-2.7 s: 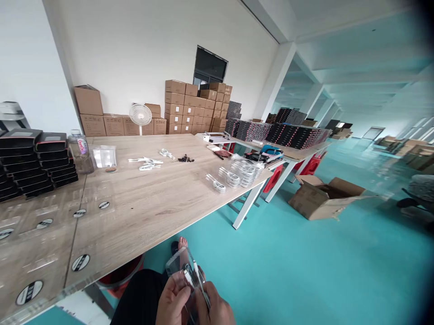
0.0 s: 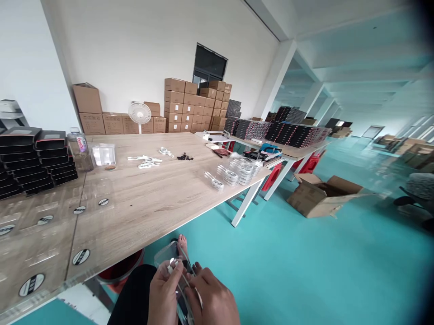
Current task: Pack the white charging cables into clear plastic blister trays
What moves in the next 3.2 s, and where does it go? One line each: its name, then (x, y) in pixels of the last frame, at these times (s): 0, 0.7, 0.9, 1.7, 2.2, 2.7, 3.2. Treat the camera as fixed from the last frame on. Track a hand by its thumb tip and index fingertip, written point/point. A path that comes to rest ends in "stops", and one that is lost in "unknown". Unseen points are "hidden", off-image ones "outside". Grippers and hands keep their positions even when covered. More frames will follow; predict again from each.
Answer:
clear plastic blister tray: (178, 278) (181, 281) (183, 282) (183, 292) (186, 285) (185, 272) (221, 179)
coiled white charging cable: (186, 294) (189, 294) (191, 297) (188, 306) (190, 300) (190, 279) (224, 181)
left hand: (183, 258)/(179, 266) (181, 252)/(178, 263) (184, 255)/(179, 263) (190, 265)/(187, 276) (190, 273)/(188, 265) (182, 251)/(179, 237) (184, 220)/(180, 204)
right hand: (192, 285)/(187, 287) (206, 303)/(201, 267) unknown

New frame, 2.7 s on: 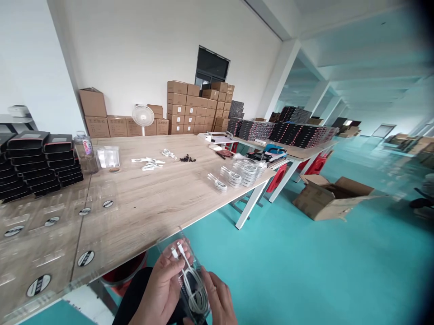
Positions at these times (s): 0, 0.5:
clear plastic blister tray: (187, 276) (224, 181)
coiled white charging cable: (193, 283) (226, 183)
left hand: (184, 255)/(182, 241) (186, 223)/(182, 206)

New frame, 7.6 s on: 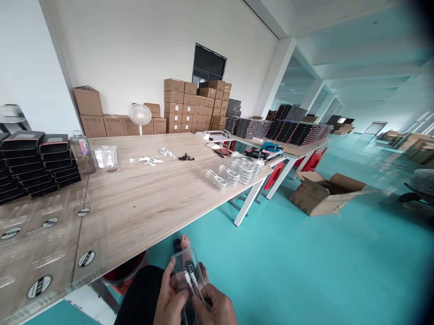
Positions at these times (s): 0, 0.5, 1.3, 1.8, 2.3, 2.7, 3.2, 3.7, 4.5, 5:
clear plastic blister tray: (190, 285) (186, 286) (179, 278) (182, 283) (181, 284) (179, 281) (180, 279) (183, 280) (185, 282) (187, 284)
coiled white charging cable: (197, 294) (193, 297) (186, 293) (189, 297) (188, 294) (188, 288) (187, 287) (189, 291) (187, 299) (190, 295)
left hand: (187, 282)/(175, 256) (187, 274)/(184, 284) (178, 260)/(174, 269) (186, 270)/(186, 263) (188, 263)/(185, 268) (174, 255)/(173, 256) (173, 252)/(171, 254) (182, 256)/(178, 257) (188, 262)/(184, 261) (187, 270)/(185, 261)
right hand: (191, 294)/(196, 307) (188, 298)/(196, 311) (191, 286)/(186, 292) (187, 280)/(194, 297) (193, 290)/(190, 297) (200, 307)/(196, 292) (196, 310)/(195, 288) (194, 303)/(195, 271) (194, 305)/(189, 279) unknown

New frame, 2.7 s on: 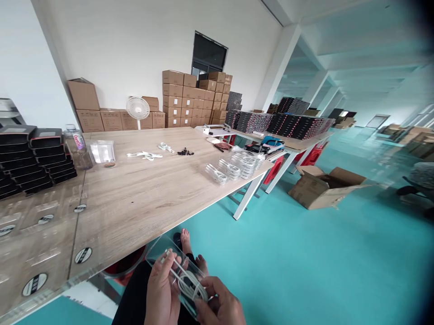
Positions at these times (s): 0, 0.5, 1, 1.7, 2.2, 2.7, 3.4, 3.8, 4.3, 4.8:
clear plastic blister tray: (178, 275) (178, 273) (182, 275) (184, 277) (186, 279) (205, 237) (217, 170) stops
coiled white charging cable: (187, 283) (186, 282) (188, 286) (186, 293) (189, 290) (207, 239) (219, 170) stops
coiled white charging cable: (153, 156) (153, 156) (153, 156) (153, 156) (153, 156) (153, 156) (153, 156) (153, 156) (156, 153) (163, 156)
left hand: (173, 251)/(172, 252) (171, 248)/(169, 250) (181, 251)/(177, 253) (187, 258)/(183, 256) (186, 265)/(183, 256) (182, 215)/(180, 204) (179, 203)/(174, 193) (179, 200)/(174, 194) (163, 164)/(162, 158) (167, 163)/(168, 161)
right hand: (199, 301)/(195, 286) (195, 305)/(193, 283) (193, 298)/(194, 266) (192, 300)/(188, 274) unknown

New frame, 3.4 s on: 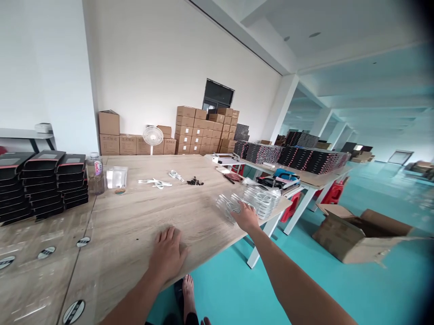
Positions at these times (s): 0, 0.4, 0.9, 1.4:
coiled white charging cable: (163, 184) (163, 184) (166, 183) (173, 187)
left hand: (187, 246)/(182, 232) (186, 241)/(181, 233) (171, 194)/(170, 188) (176, 194)/(177, 192)
right hand: (233, 209)/(238, 202) (204, 221)/(203, 222) (203, 225)/(200, 226) (202, 226)/(200, 226)

